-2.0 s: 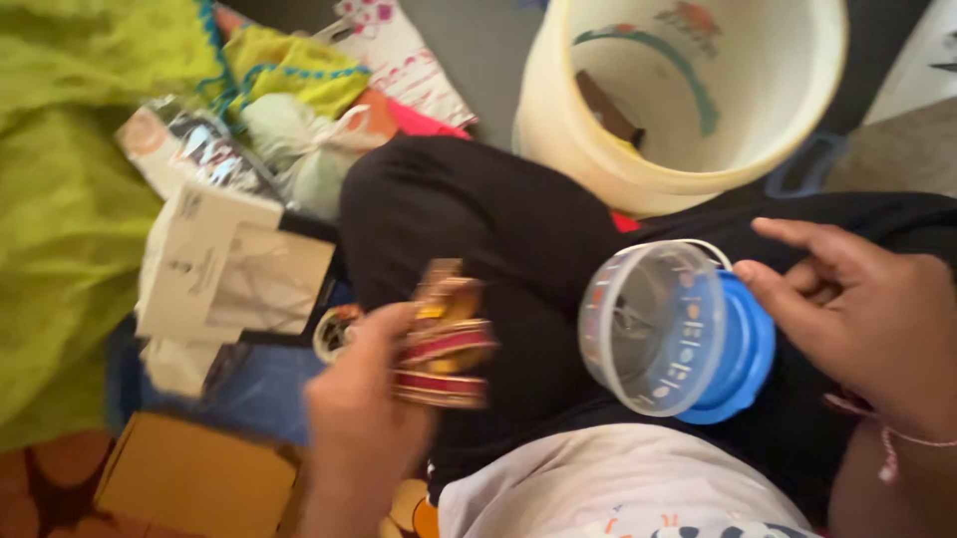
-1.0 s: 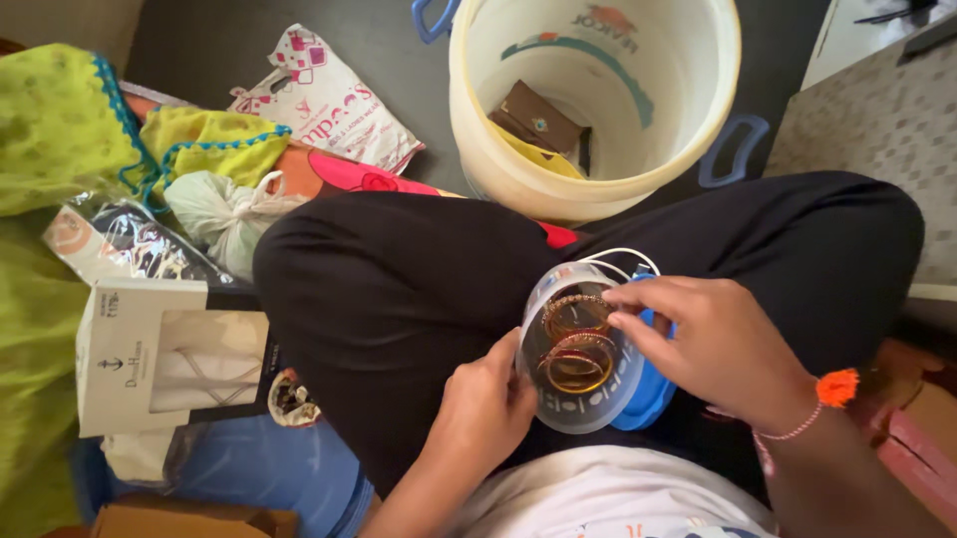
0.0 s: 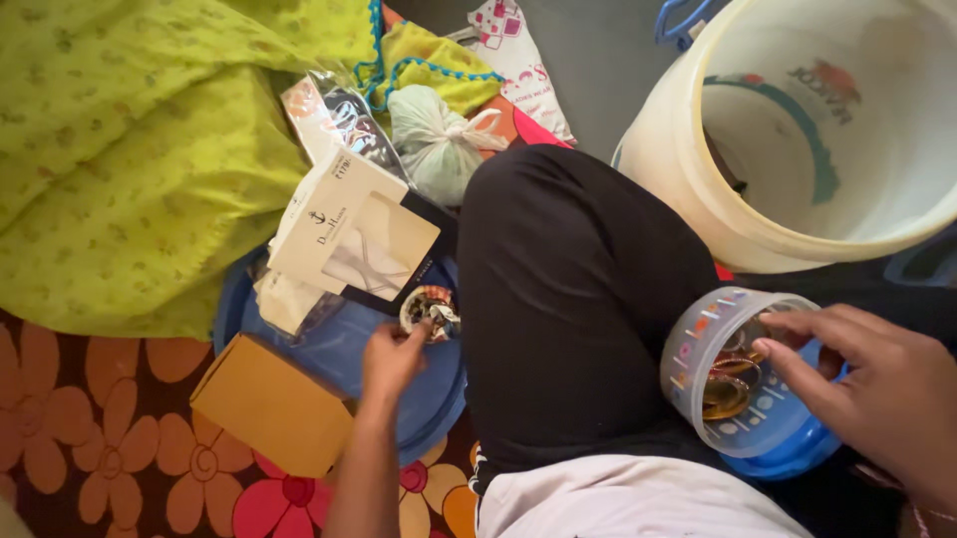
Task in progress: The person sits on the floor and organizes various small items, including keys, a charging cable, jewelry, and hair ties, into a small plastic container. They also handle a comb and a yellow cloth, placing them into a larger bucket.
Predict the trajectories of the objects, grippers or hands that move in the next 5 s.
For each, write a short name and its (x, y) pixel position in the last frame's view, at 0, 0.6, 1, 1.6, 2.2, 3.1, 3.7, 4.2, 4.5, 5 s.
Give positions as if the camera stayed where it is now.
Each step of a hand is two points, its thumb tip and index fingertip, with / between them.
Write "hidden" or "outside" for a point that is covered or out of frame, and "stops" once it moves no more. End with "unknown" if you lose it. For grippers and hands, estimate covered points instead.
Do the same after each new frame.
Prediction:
clear plastic container: (739, 371) (771, 368) (947, 378) (947, 378) (947, 378) (947, 378) (947, 378) (947, 378) (947, 378) (826, 358)
red bangles with gold dots: (431, 314) (562, 336) (754, 368) (816, 358) (781, 349) (733, 312) (700, 291) (757, 418) (730, 381) (735, 367)
newspaper wrapper with red print: (431, 314) (545, 326) (706, 360) (658, 338) (635, 319) (689, 331) outside outside stops
left hand: (421, 323)/(404, 331) (526, 325)/(540, 301) (729, 391)/(742, 327) (680, 349)/(689, 330) (780, 376)/(800, 295) (717, 309)/(751, 257) (681, 291)/(692, 223) (738, 415)/(762, 383) (731, 373)/(760, 347) (705, 394)/(770, 304)
right hand: (761, 347)/(768, 315) (743, 369)/(748, 326) (743, 416)/(776, 315) (892, 372)/(833, 320) (827, 371)/(767, 303) (820, 344)/(804, 314) outside (893, 322)/(884, 284) (851, 338)/(844, 309) (733, 393)/(744, 373)

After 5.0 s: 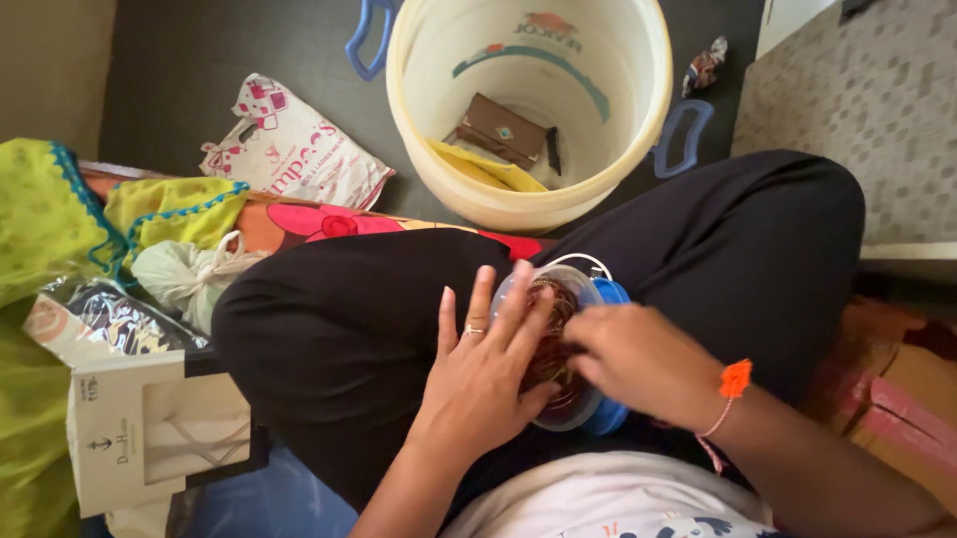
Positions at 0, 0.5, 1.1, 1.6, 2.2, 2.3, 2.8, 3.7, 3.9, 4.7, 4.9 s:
clear plastic container: (550, 344) (572, 349) (612, 299) stops
red bangles with gold dots: (553, 347) (545, 383) stops
clear plastic bag with label: (147, 519) (147, 519) (147, 519) (129, 531) (206, 477) (248, 480) (332, 413) (302, 426) (331, 416) (488, 355) (446, 347)
greenish newspaper-wrapped bangle bundle: hidden hidden hidden hidden hidden hidden hidden (288, 438) (313, 438) (462, 357) (499, 338)
white paper wrapper: hidden hidden hidden hidden (247, 440) (307, 449) (371, 392) (468, 488) stops
left hand: (545, 384)/(532, 289) (558, 373)/(531, 281) (227, 510)/(215, 527) (182, 511)/outside outside/(168, 488) (249, 532)/(228, 441) (248, 448)/(298, 348) (226, 450)/(296, 337) (221, 447)/(292, 334) (356, 390)/(385, 344) (295, 393)/(333, 353)
right hand: (571, 364)/(571, 341) (592, 297)/(583, 255) (556, 258)/(540, 208) (537, 271)/(509, 223) (392, 438)/(354, 405) (359, 469)/(328, 420) (392, 453)/(362, 405) (473, 492)/(440, 445) (509, 525)/(475, 485) (502, 338)/(474, 302) (498, 354)/(466, 291)

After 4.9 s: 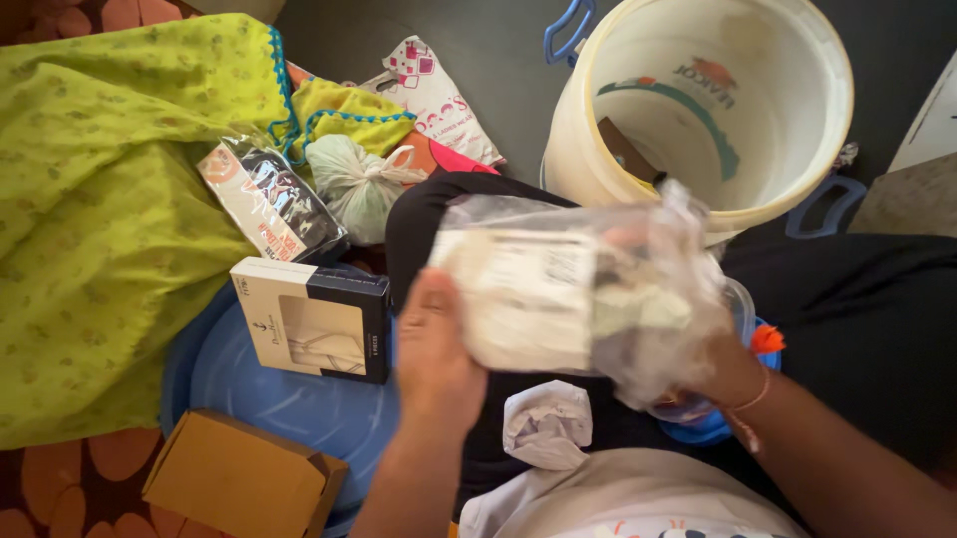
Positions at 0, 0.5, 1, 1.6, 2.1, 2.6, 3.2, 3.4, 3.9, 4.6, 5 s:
clear plastic bag with label: (576, 296) (122, 394) (217, 360) stops
greenish newspaper-wrapped bangle bundle: (640, 299) (646, 298) (633, 312) (629, 293) (658, 288) (689, 297) (693, 310) (686, 309) (366, 335) (372, 390) (372, 390)
cream newspaper wrapper: hidden (588, 265) (556, 285) (460, 299) (460, 299) (460, 299) (460, 299) (460, 299) (460, 299) (449, 342) (500, 339)
left hand: (439, 284)/(473, 265) (100, 339)/(109, 293) (527, 293)/(510, 251) (606, 326)/(575, 249) (627, 303)/(622, 278) (640, 318)/(629, 281) (645, 335)/(635, 289) (647, 336)/(635, 287) (349, 374)/(322, 327) (420, 397)/(379, 323) (483, 341)/(497, 302)
right hand: (635, 312)/(621, 249) (642, 271)/(621, 223) (639, 291)/(603, 234) (658, 319)/(629, 235) (716, 301)/(711, 291) (776, 324)/(771, 318) (796, 324)/(775, 318) (784, 336)/(770, 320) (626, 319)/(619, 285) (509, 345)/(499, 322) (578, 404)/(583, 394)

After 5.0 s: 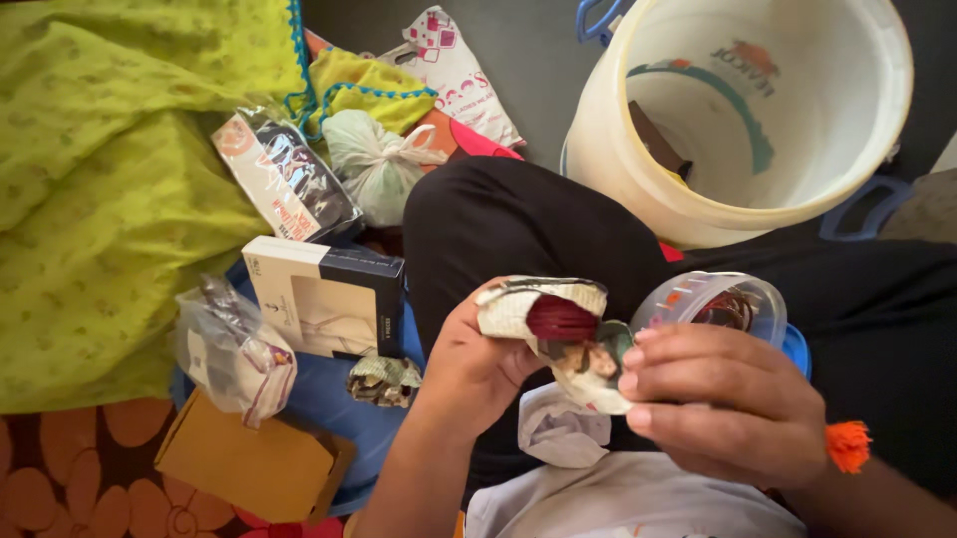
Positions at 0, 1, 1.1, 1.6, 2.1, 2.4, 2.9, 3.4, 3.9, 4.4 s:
clear plastic container: (712, 317) (712, 317) (712, 317) (712, 317) (712, 317) (712, 317) (735, 341) (719, 344) (746, 334) (809, 326)
cream newspaper wrapper: (546, 329) (626, 309) (636, 307) (697, 256) (481, 45) (570, 50) (651, 116) stops
maroon bangles: (562, 318) (726, 278) (744, 276) (849, 258) (891, 240) (859, 280) (798, 323) (769, 328) (802, 318) (802, 318)
white paper wrapper: (562, 426) (562, 426) (562, 426) (562, 426) (562, 426) (562, 426) (562, 426) (562, 426) (575, 415) (651, 319)
left hand: (524, 328)/(539, 289) (600, 336)/(618, 293) (614, 339)/(622, 280) (622, 306)/(580, 225) (418, 117)/(421, 95) (588, 167)/(575, 83) (689, 384)/(714, 322) (668, 362)/(678, 328) (569, 418)/(591, 353) (623, 302)/(628, 277)
right hand: (630, 404)/(641, 396) (669, 305)/(692, 258) (663, 301)/(694, 262) (734, 257)/(763, 227) (874, 248)/(873, 219) (868, 299)/(825, 267) (745, 300)/(752, 286) (719, 309)/(738, 308) (751, 324)/(755, 313) (727, 353)/(727, 319)

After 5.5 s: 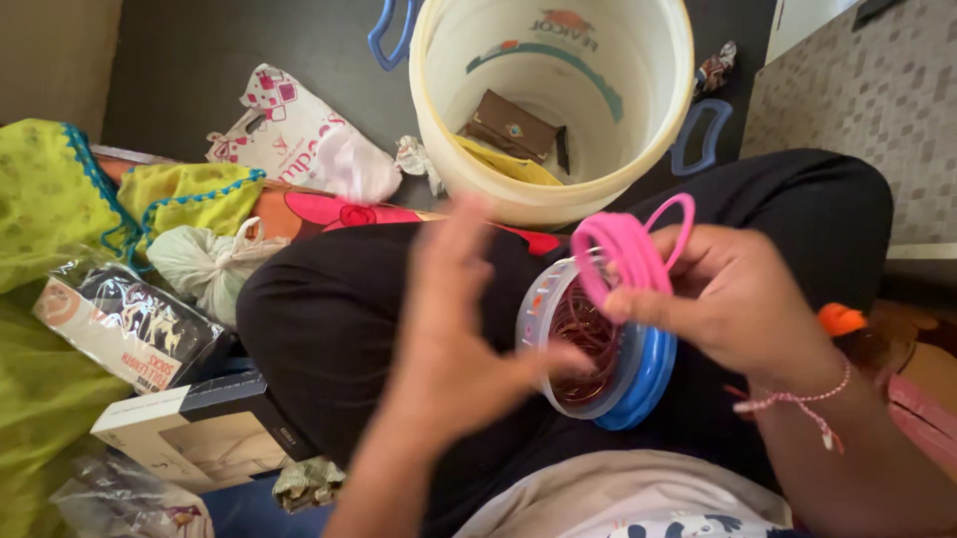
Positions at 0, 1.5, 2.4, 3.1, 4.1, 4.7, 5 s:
round blue lid: (643, 374) (643, 374) (643, 374) (643, 374) (643, 374) (710, 400) (643, 379)
pink bangles: (628, 257) (618, 373) (574, 340) (576, 330) (579, 334) (576, 354) (559, 349)
left hand: (553, 343)/(461, 212) (545, 351)/(536, 308) (577, 376)/(537, 285) (589, 388)/(585, 319) (554, 365)/(519, 301) (520, 342)/(531, 302) (537, 332)/(548, 298)
right hand: (625, 305)/(613, 271) (635, 382)/(599, 345) (591, 368)/(574, 296) (610, 337)/(594, 298) (664, 337)/(634, 293) (720, 370)/(695, 343) (641, 339)/(617, 310)

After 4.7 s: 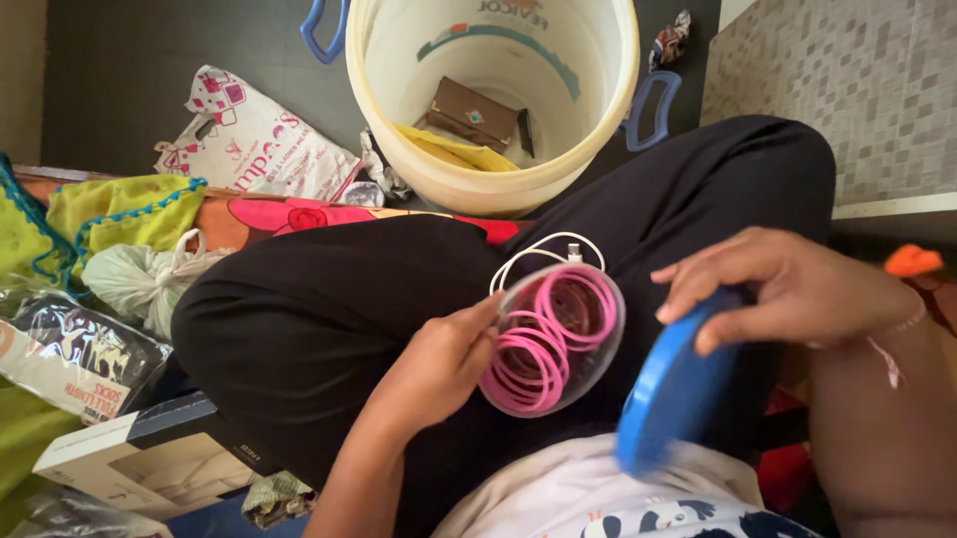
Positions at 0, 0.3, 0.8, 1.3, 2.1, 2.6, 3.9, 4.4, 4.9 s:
clear plastic container: (553, 339) (536, 329) (546, 324) (539, 317) hidden hidden (724, 223) (763, 226) (766, 230)
round blue lid: (676, 381) (611, 363) (564, 345) (556, 334) (938, 194) (927, 206) (891, 218) (921, 220) (894, 232)
left hand: (491, 333)/(500, 291) (508, 322)/(519, 286) (536, 364)/(519, 286) (552, 373)/(490, 301) (821, 164)/(778, 126) (803, 193)/(775, 144) (771, 274)/(712, 190) (826, 294)/(768, 201) (828, 277)/(789, 203)
right hand: (689, 348)/(663, 322) (610, 321)/(586, 294) (558, 312)/(541, 284) (552, 289)/(543, 252) (908, 161)/(887, 146) (886, 178)/(873, 159) (910, 185)/(850, 176) (942, 218)/(880, 186) (935, 241)/(888, 203)

